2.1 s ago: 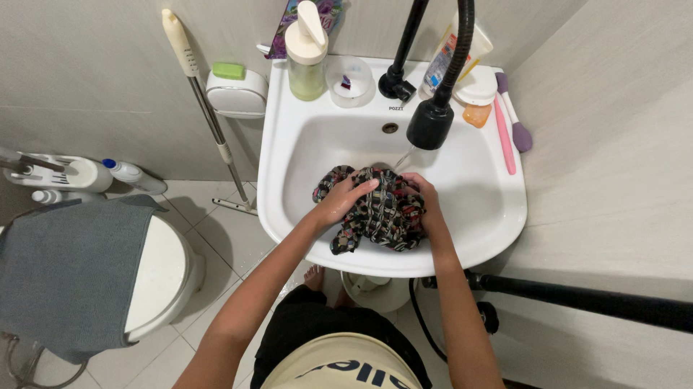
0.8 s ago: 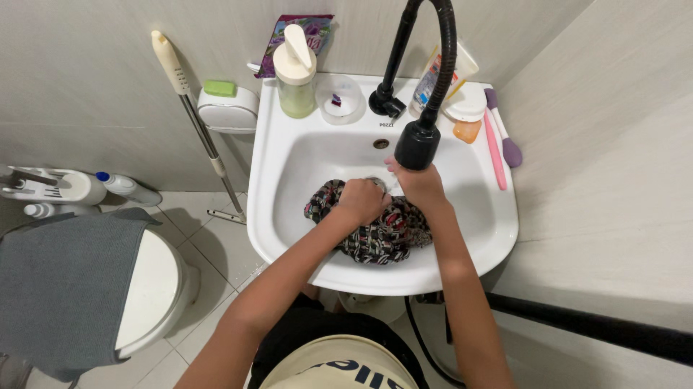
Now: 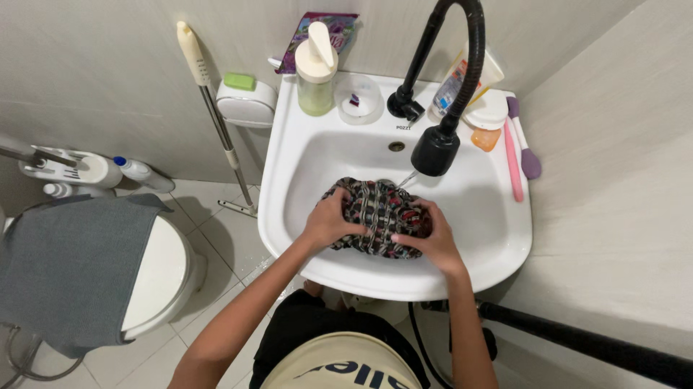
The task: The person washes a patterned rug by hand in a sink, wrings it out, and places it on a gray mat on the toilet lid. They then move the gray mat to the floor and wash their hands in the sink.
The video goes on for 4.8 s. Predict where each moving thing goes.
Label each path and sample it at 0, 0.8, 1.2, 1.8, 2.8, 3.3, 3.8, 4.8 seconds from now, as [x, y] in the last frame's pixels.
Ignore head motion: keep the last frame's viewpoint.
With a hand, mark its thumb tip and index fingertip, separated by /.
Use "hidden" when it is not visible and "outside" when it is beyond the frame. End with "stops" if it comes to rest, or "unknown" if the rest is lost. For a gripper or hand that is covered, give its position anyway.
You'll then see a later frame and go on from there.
patterned woven rug: [377, 218] [379, 205] [380, 203] [383, 215] [371, 224] [376, 219] [383, 209] [357, 227]
left hand: [368, 234]/[350, 195] [380, 195]/[373, 170] [373, 220]/[364, 168] [353, 192]/[340, 188] [379, 188]/[375, 185] [381, 181]/[376, 183] [380, 172]/[364, 162] [312, 181]/[350, 175]
right hand: [394, 240]/[413, 205] [398, 196]/[406, 187] [369, 231]/[402, 194] [437, 206]/[424, 207] [381, 188]/[380, 197] [384, 181]/[389, 193] [401, 191]/[406, 180] [386, 223]/[378, 204]

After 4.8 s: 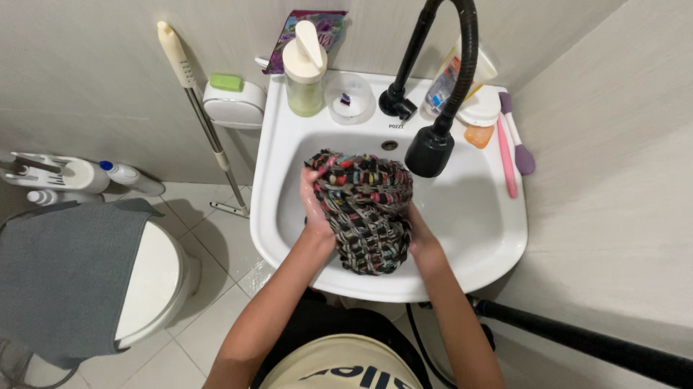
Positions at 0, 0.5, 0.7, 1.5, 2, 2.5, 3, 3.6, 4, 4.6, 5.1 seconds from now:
patterned woven rug: [364, 210] [387, 186] [375, 200] [379, 215] [369, 231] [372, 217] [379, 198] [393, 184] [390, 191] [389, 203] [377, 206]
left hand: [317, 164]/[354, 156] [351, 133]/[377, 141] [359, 172]/[361, 170] [406, 184]/[392, 178] [394, 196]/[383, 202] [391, 162]/[382, 175] [406, 150]/[382, 162] [401, 168]/[386, 171] [409, 174]/[405, 155] [408, 162]/[399, 164] [385, 196]/[374, 185]
right hand: [393, 205]/[383, 188] [428, 178]/[403, 171] [435, 186]/[434, 191] [390, 214]/[396, 201] [399, 194]/[397, 206] [395, 172]/[401, 176] [404, 157]/[404, 169] [412, 171]/[422, 183] [414, 169]/[422, 157] [415, 167]/[419, 172] [387, 165]/[390, 167]

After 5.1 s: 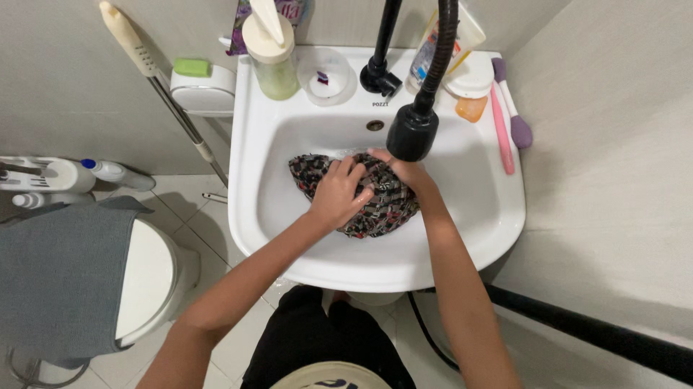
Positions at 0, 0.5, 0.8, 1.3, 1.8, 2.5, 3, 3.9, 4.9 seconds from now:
patterned woven rug: [366, 196] [360, 212] [356, 208] [358, 198] [356, 201] [349, 193] [365, 195] [375, 212] [374, 203]
left hand: [372, 187]/[362, 175] [362, 222]/[382, 174] [367, 253]/[379, 178] [374, 211]/[378, 161] [371, 196]/[366, 180] [343, 157]/[319, 155] [406, 203]/[398, 191] [410, 210]/[395, 160] [393, 155]/[379, 168]
right hand: [378, 152]/[382, 153] [378, 208]/[393, 189] [382, 257]/[396, 188] [382, 221]/[403, 166] [381, 217]/[390, 209] [371, 227]/[391, 173] [401, 184]/[405, 172] [403, 173]/[436, 159] [419, 176]/[427, 170]

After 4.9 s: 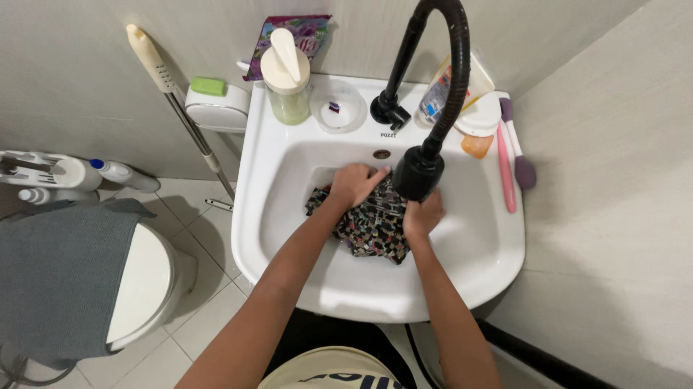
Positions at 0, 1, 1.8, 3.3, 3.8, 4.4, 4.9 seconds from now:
patterned woven rug: [370, 217] [360, 238] [346, 240] [336, 224] [336, 224] [350, 221] [359, 219]
left hand: [388, 169]/[373, 181] [395, 219]/[388, 205] [387, 202]/[359, 172] [406, 175]/[418, 159] [375, 192]/[385, 165] [365, 215]/[339, 215] [401, 200]/[375, 184]
right hand: [412, 190]/[420, 184] [380, 201]/[372, 195] [366, 199]/[366, 186] [415, 163]/[388, 145] [397, 160]/[365, 156] [369, 200]/[381, 190] [379, 203]/[362, 201]

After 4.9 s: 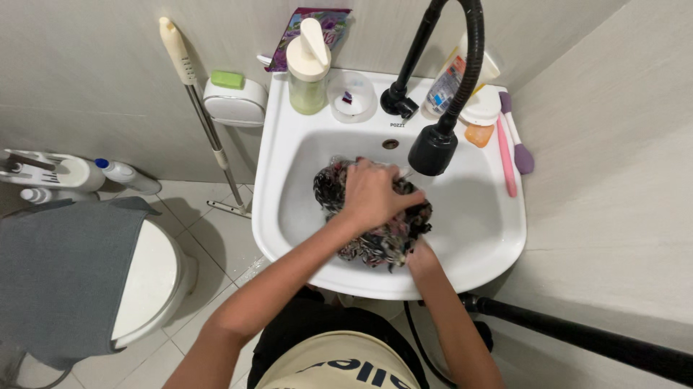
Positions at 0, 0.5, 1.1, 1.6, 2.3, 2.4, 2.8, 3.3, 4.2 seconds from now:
patterned woven rug: [375, 214] [356, 235] [331, 230] [320, 231] [309, 253] [299, 257] [269, 284] [130, 350] outside
left hand: [414, 196]/[388, 181] [412, 221]/[385, 195] [333, 170]/[324, 181] [313, 174]/[307, 184] [298, 252]/[272, 221] [280, 277]/[256, 235] [216, 299]/[205, 267] outside outside
right hand: [390, 202]/[373, 200] [377, 227]/[362, 213] [344, 200]/[332, 197] [339, 204]/[328, 204] [337, 212]/[325, 214] [336, 216]/[324, 218] [329, 229]/[318, 232] [305, 244]/[293, 250] [91, 387]/[106, 336]

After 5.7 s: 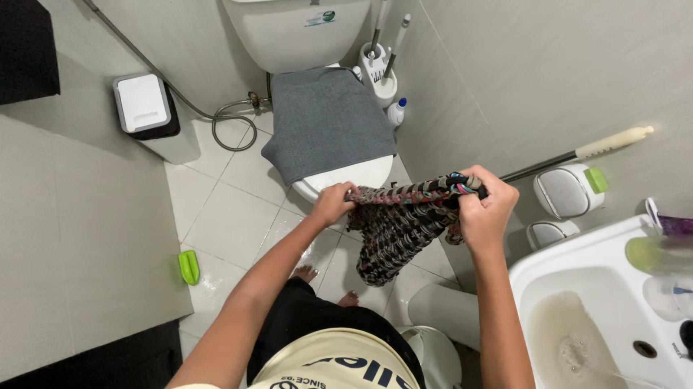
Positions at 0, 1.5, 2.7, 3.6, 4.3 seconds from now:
patterned woven rug: [406, 219] [392, 71] [366, 158] [371, 162] [370, 167]
left hand: [354, 203]/[355, 192] [293, 81]/[282, 65] [300, 201]/[304, 200] [305, 198]/[308, 198] [310, 205]/[313, 204]
right hand: [466, 187]/[461, 181] [499, 70]/[493, 68] [456, 193]/[451, 188] [456, 190]/[449, 184] [450, 195]/[442, 194]

